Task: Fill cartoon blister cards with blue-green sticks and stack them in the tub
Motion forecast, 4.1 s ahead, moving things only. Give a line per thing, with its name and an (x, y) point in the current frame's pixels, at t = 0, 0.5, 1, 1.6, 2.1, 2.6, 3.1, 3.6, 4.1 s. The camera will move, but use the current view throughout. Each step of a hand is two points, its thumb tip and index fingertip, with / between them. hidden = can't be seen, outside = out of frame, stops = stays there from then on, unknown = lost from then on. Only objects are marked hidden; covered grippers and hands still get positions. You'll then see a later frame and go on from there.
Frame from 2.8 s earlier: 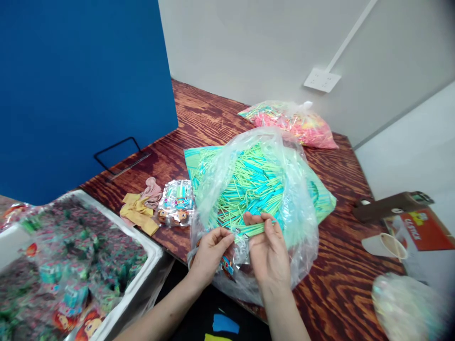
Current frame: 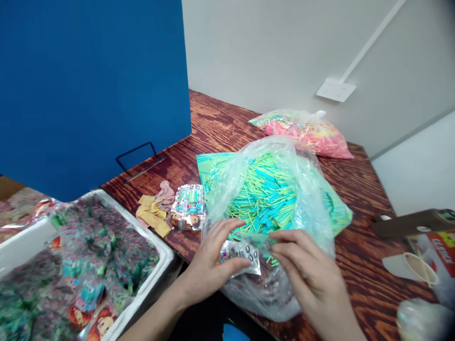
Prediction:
cartoon foil pouch: (249, 241) (198, 207) (195, 204) stops
bunch of blue-green sticks: (249, 240) (198, 197) (196, 195) stops
bunch of blue-green sticks: hidden hidden hidden hidden hidden (255, 204) (260, 229) (257, 244) (252, 249)
left hand: (249, 260)/(246, 226) (200, 192)/(198, 196) (196, 196)/(191, 187) (238, 274)/(247, 263) (240, 274)/(247, 263) (239, 269)/(247, 257) (240, 266)/(247, 252) (254, 251)/(261, 225) (237, 246)/(243, 241)

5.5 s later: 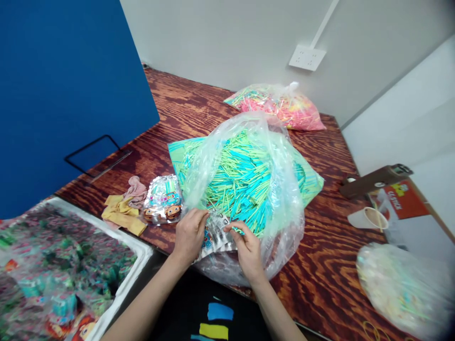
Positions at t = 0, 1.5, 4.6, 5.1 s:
cartoon foil pouch: (210, 237) (213, 234) (162, 198) (162, 198)
bunch of blue-green sticks: (237, 231) (238, 196) (164, 188) (164, 188)
right hand: (232, 230)/(226, 229) (237, 187)/(235, 189) (241, 216)/(242, 217) (245, 202)/(245, 207)

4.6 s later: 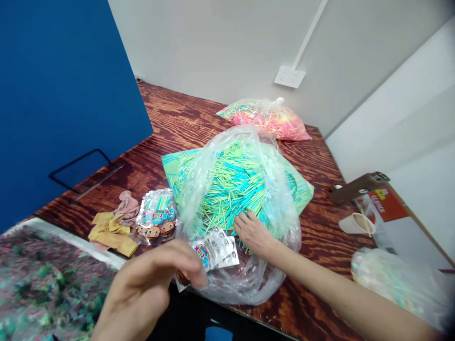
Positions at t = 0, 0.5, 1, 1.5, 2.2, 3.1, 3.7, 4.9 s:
bunch of blue-green sticks: hidden (245, 215) (232, 244) (226, 258) (227, 245) (234, 246) (234, 246) (235, 228)
right hand: (238, 228)/(239, 229) (241, 214)/(241, 219) (225, 243)/(227, 245) (217, 261)/(220, 263) (220, 246)/(214, 241) (227, 245)/(220, 245) (227, 244)/(221, 246) (240, 236)/(234, 236)

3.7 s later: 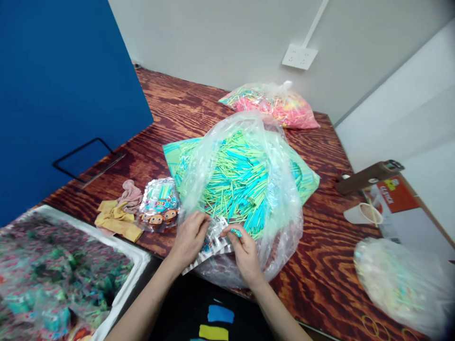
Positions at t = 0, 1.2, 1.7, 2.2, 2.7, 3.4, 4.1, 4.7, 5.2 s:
cartoon foil pouch: (209, 239) (204, 241) (204, 242) (209, 243) (212, 244) (211, 241) (205, 245) (168, 223) (167, 204)
bunch of blue-green sticks: (235, 233) (236, 217) (239, 212) (247, 207) (229, 210) (219, 216) (209, 241) (169, 213) (168, 192)
left hand: (208, 222)/(211, 225) (202, 222)/(205, 228) (204, 225)/(206, 228) (207, 228)/(210, 233) (213, 232)/(214, 234) (208, 229)/(208, 227) (211, 232)/(210, 231) (170, 195)/(179, 204) (167, 185)/(160, 180)
right hand: (229, 231)/(223, 233) (242, 224)/(235, 224) (239, 214)/(233, 215) (244, 203)/(246, 200) (225, 203)/(223, 205) (227, 210)/(222, 198) (225, 235)/(216, 231) (247, 228)/(243, 218) (263, 228)/(255, 229)

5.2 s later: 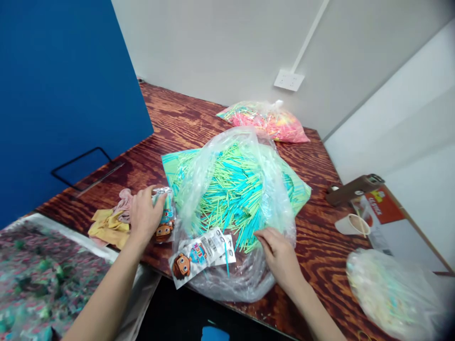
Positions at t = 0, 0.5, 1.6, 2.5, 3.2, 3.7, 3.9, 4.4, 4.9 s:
cartoon foil pouch: (198, 257) (198, 257) (198, 257) (206, 250) (210, 250) (206, 252) (207, 252) (201, 252) (201, 253)
bunch of blue-green sticks: hidden hidden (237, 234) (245, 244) (245, 244) (244, 245) (245, 245) (245, 243) (251, 234)
left hand: (165, 195)/(158, 190) (171, 212)/(166, 198) (235, 239)/(242, 219) (225, 257)/(228, 258) (213, 241)/(206, 239) (202, 233)/(204, 235) (201, 233)/(203, 237) (199, 231)/(202, 234) (201, 235)/(205, 239)
right hand: (257, 238)/(250, 240) (244, 235)/(244, 236) (225, 244)/(231, 251) (239, 243)/(234, 245) (239, 242)/(234, 245) (239, 242)/(234, 245) (239, 242)/(234, 245) (239, 242)/(233, 244) (247, 228)/(245, 228)

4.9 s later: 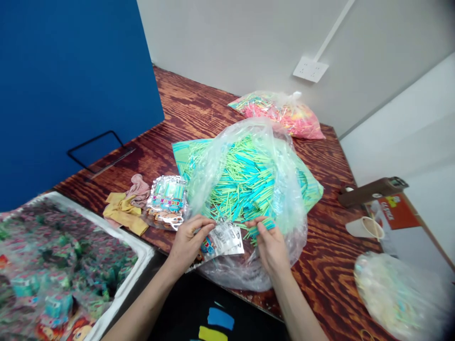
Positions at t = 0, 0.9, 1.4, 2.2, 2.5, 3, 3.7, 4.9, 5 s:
cartoon foil pouch: (215, 242) (217, 238) (215, 240) (219, 272) (219, 254) (171, 201) stops
bunch of blue-green sticks: (262, 227) (221, 230) (219, 235) (220, 265) (215, 254) (173, 190) (173, 189) (170, 193) (170, 193)
bunch of blue-green sticks: hidden hidden hidden hidden hidden hidden (236, 191) (252, 228) (254, 236)
left hand: (213, 224)/(216, 229) (217, 227)/(220, 225) (217, 229)/(218, 228) (224, 249)/(231, 249) (216, 244)/(216, 244) (176, 177)/(175, 177) (171, 189)/(167, 177) (239, 238)/(239, 211) (254, 253)/(259, 222)
right hand: (259, 221)/(256, 221) (235, 219)/(228, 212) (232, 227)/(227, 226) (232, 259)/(216, 247) (243, 242)/(235, 236) (239, 212)/(232, 208) (236, 196)/(229, 196) (248, 228)/(244, 230) (247, 234)/(242, 231)

